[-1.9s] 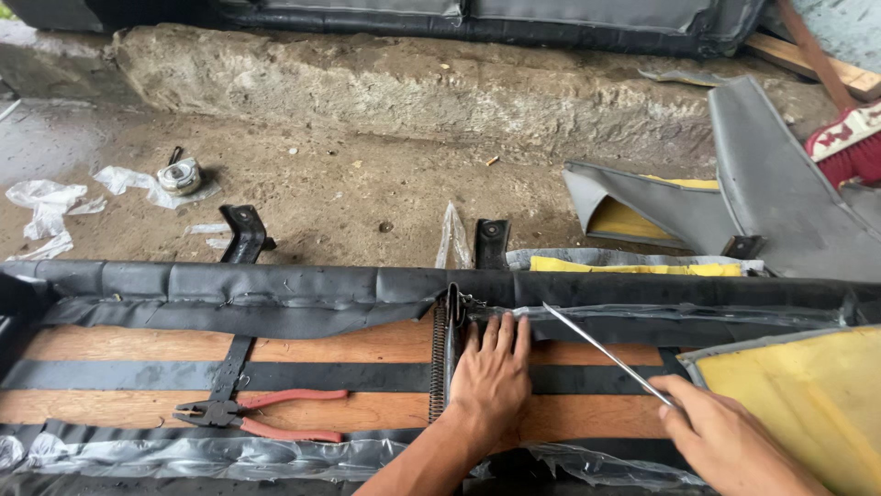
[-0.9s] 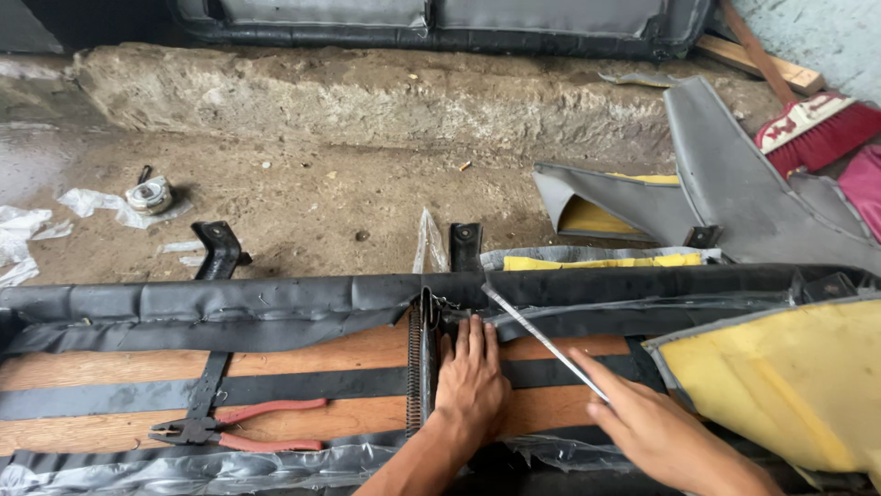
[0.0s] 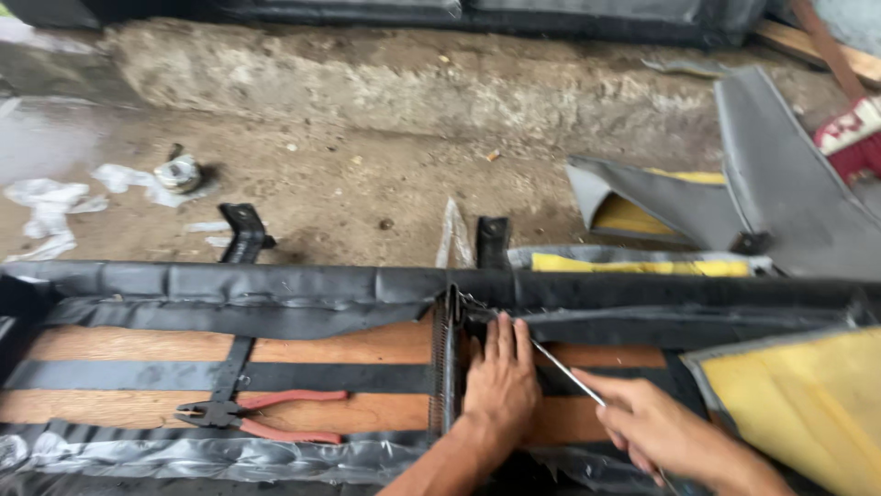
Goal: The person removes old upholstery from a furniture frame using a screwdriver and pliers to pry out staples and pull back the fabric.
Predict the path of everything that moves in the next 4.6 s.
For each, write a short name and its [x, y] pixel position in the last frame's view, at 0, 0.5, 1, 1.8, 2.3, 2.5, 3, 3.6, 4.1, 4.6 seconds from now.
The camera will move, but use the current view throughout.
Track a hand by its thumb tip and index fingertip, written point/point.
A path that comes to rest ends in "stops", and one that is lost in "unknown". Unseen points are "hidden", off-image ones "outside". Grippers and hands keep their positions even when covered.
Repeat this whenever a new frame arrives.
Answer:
long screwdriver with blue and black handle: [595, 397] [599, 402] [600, 394] [606, 408] [605, 409] [605, 409] [603, 396] [639, 405] [663, 407] [650, 408]
left hand: [527, 368]/[516, 316] [525, 370]/[512, 314] [532, 373]/[525, 321] [563, 370]/[544, 327] [574, 377]/[546, 316] [572, 376]/[545, 318] [569, 372]/[549, 315] [553, 367]/[533, 316] [553, 360]/[539, 304] [553, 363]/[545, 321]
right hand: [596, 412]/[578, 370] [610, 450]/[588, 387] [611, 422]/[595, 371] [645, 438]/[611, 410] [626, 425]/[609, 403] [635, 432]/[605, 407] [631, 447]/[608, 395] [671, 453]/[649, 409] [694, 445]/[677, 414] [675, 448]/[655, 413]

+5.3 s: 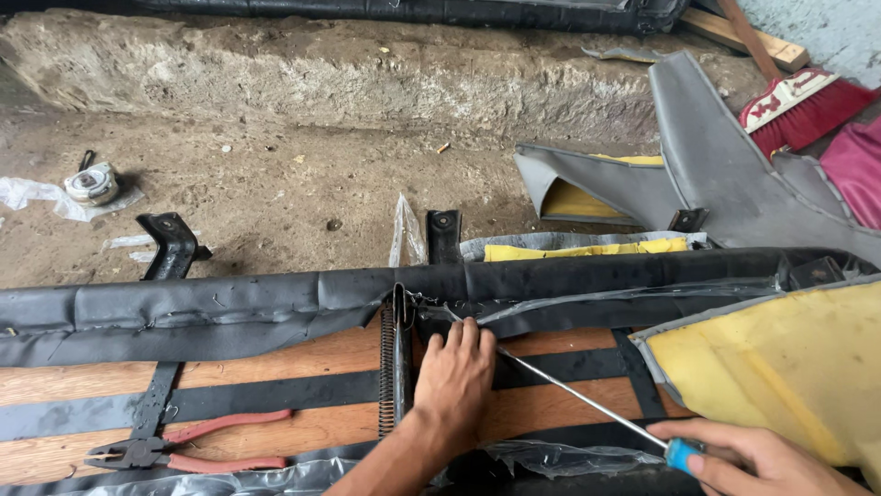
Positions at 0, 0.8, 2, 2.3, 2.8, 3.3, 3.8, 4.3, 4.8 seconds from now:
long screwdriver with blue and black handle: [647, 435] [578, 416] [605, 398] [607, 394] [583, 406] [582, 402] [596, 408] [624, 427] [544, 405]
black vinyl upholstery cover with yellow foam backing: [527, 317] [520, 318] [525, 313] [525, 313] [525, 313] [525, 313] [525, 313] [507, 300] [510, 301]
left hand: [478, 366]/[476, 334] [473, 334]/[469, 311] [468, 363]/[486, 311] [470, 364]/[487, 309] [462, 366]/[482, 313] [463, 371]/[476, 315] [459, 382]/[478, 329] [439, 316]/[435, 306] [446, 296]/[450, 294]
right hand: [686, 466]/[660, 440] [599, 456]/[582, 409] [628, 416]/[601, 392] [627, 409]/[596, 386] [596, 428]/[578, 389] [618, 454]/[592, 404] [614, 447]/[601, 389] [651, 457]/[636, 438] [545, 417]/[533, 386]

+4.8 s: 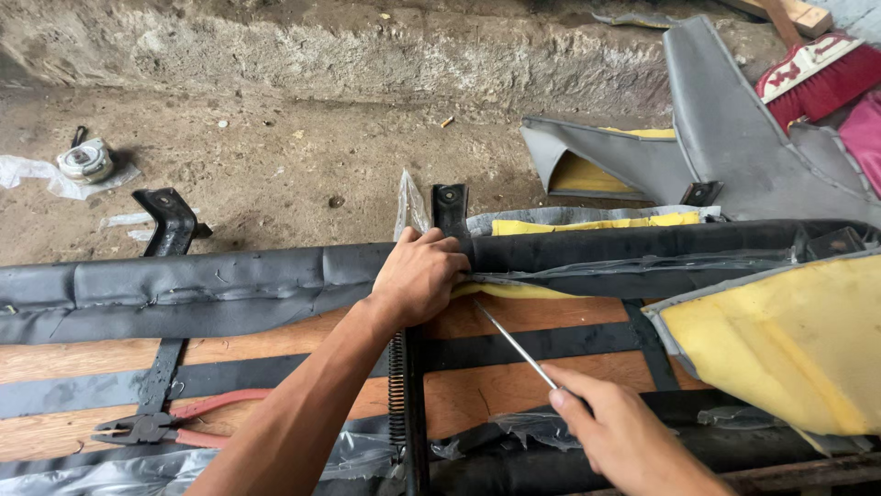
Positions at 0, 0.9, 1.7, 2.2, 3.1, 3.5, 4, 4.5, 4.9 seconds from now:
long screwdriver with blue and black handle: [556, 387] [579, 389] [577, 371] [560, 382] [586, 348] [581, 305] [577, 301] [557, 264] [574, 328]
left hand: [457, 277]/[460, 275] [447, 282]/[455, 277] [460, 270]/[459, 267] [464, 269]/[461, 267] [466, 268]/[466, 266] [469, 270]/[468, 268] [465, 264]/[467, 260] [460, 260]/[458, 258] [448, 315]/[442, 253]
right hand: [558, 399]/[545, 368] [595, 411]/[578, 387] [586, 391]/[560, 351] [566, 404]/[545, 371] [583, 359]/[564, 326] [601, 313]/[580, 296] [574, 302]/[584, 304] [560, 267]/[584, 267] [585, 358]/[570, 324]

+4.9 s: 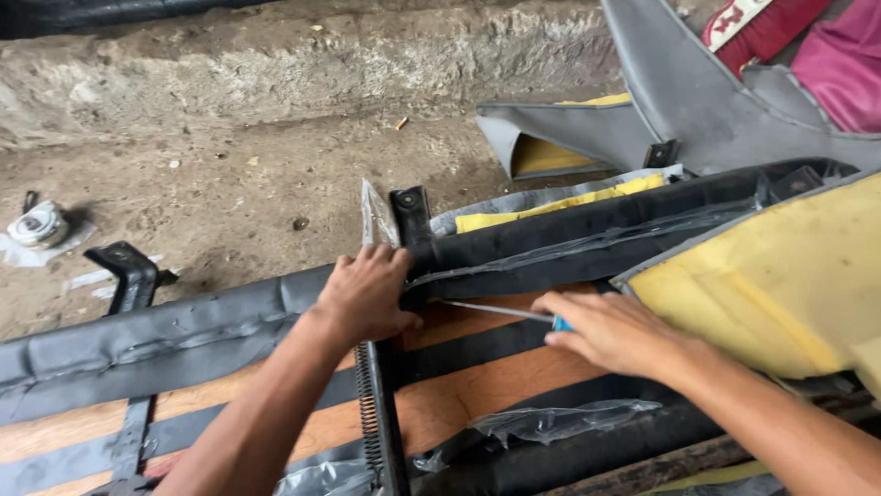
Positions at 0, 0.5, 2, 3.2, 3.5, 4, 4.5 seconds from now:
red-handled pliers: [161, 471] [161, 471] [161, 471] [161, 471] [161, 471] [153, 471] [186, 471]
left hand: [416, 324]/[402, 263] [399, 292]/[408, 282] [402, 285]/[399, 283] [421, 265]/[414, 266] [419, 263]/[422, 261] [402, 261]/[407, 259] [409, 266]/[421, 245]
right hand: [554, 347]/[537, 315] [444, 312]/[451, 273] [458, 273]/[451, 267] [448, 482]/[457, 467] outside outside/[176, 461] [156, 489]/[172, 434]

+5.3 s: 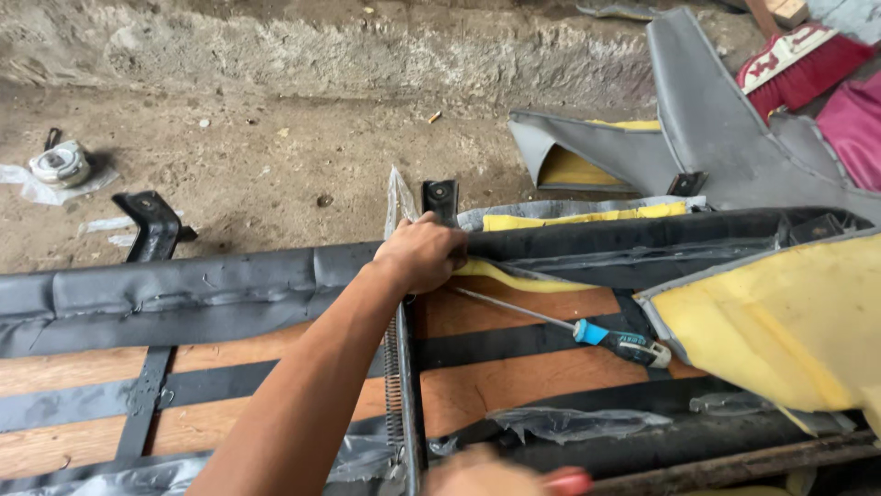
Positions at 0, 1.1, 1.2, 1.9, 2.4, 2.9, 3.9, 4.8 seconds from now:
red-handled pliers: [516, 485] [535, 245] [545, 256] [543, 269] [545, 290] [543, 304] [544, 293] [552, 296]
black vinyl upholstery cover with yellow foam backing: [516, 273] [502, 257] [497, 260] [501, 261] [497, 265] [498, 260] [496, 262] [504, 261]
right hand: outside/[443, 480] [528, 274]/[524, 263] [547, 287]/[544, 280] [522, 298]/[539, 278] [531, 296]/[548, 283] [534, 315]/[543, 305] [533, 296]/[529, 280] [518, 288]/[522, 277]

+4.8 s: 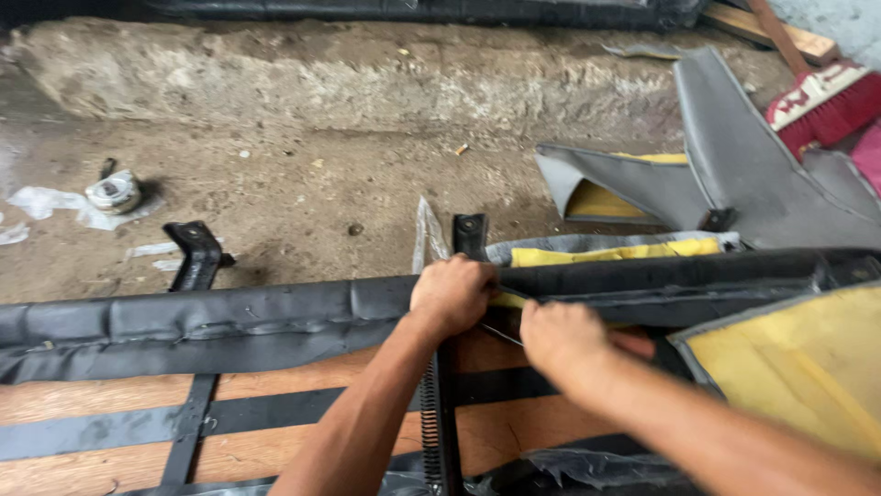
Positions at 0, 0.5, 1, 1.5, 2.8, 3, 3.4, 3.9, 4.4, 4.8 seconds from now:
red-handled pliers: [578, 332] [566, 348] [523, 380] [521, 374] [525, 387] [509, 389] [529, 376] [528, 383] [522, 382] [522, 379]
black vinyl upholstery cover with yellow foam backing: [530, 296] [526, 298] [542, 307] [547, 310] [545, 312] stops
right hand: [543, 323]/[547, 312] [546, 354]/[535, 352] [513, 356]/[486, 381] [509, 344]/[475, 355] [509, 368]/[501, 376] [492, 363]/[472, 380] [514, 341]/[490, 385] [508, 350]/[489, 373] [508, 352]/[484, 372] [491, 342]/[497, 360]

